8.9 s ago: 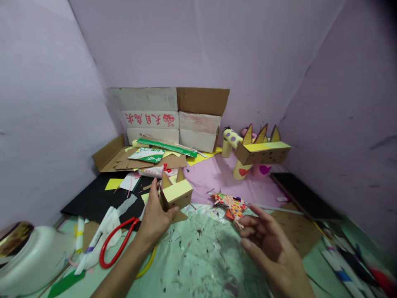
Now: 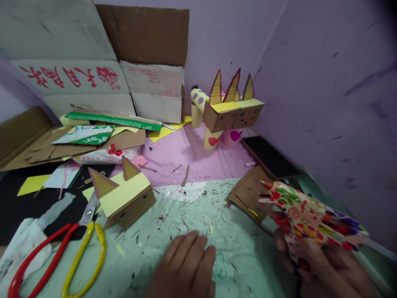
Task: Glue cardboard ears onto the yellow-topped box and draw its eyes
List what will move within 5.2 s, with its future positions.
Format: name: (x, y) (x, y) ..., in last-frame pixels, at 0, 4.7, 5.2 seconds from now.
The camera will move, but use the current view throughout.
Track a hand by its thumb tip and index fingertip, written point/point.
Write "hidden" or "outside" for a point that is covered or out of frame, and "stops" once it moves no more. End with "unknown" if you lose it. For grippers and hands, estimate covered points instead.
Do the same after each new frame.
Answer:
floral-patterned hot glue gun: (307, 218) hidden (288, 222)
left hand: (205, 275)/(219, 257) (222, 228)/(222, 202) unknown

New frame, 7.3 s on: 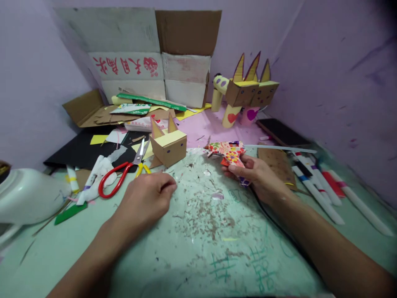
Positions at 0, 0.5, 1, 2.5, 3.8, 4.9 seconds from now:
left hand: (173, 186)/(174, 193) (145, 166)/(147, 172) (171, 187)/(169, 198) (189, 190)/(188, 196) (174, 181)/(177, 184) (133, 169)/(125, 161)
right hand: (226, 168)/(230, 163) (225, 161)/(225, 163) (199, 178)/(205, 194) (193, 190)/(191, 191) (195, 191)/(197, 193) (197, 181)/(201, 186)

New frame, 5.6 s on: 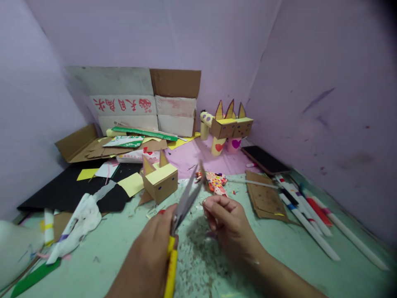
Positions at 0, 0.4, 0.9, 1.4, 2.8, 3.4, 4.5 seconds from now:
red and yellow scissors: (158, 215) (184, 228) (169, 225) (152, 218) (184, 231) (184, 231) (164, 223)
right hand: (204, 201)/(205, 211) (203, 204)/(204, 216) (222, 188)/(222, 195) (229, 187)/(229, 193) (199, 216)/(197, 221) (200, 215)/(199, 224) (187, 231)/(189, 238)

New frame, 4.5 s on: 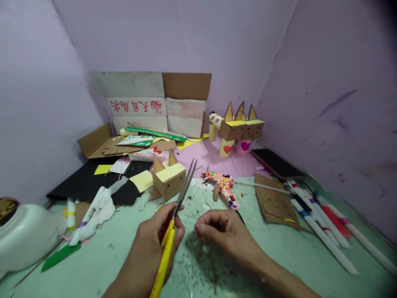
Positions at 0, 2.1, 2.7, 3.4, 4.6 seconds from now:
red and yellow scissors: (174, 216) hidden (183, 227) (182, 228) (182, 231)
right hand: (194, 226)/(196, 233) (211, 225)/(209, 225) (215, 229)/(213, 221) (216, 226)/(213, 221) (218, 227)/(217, 224)

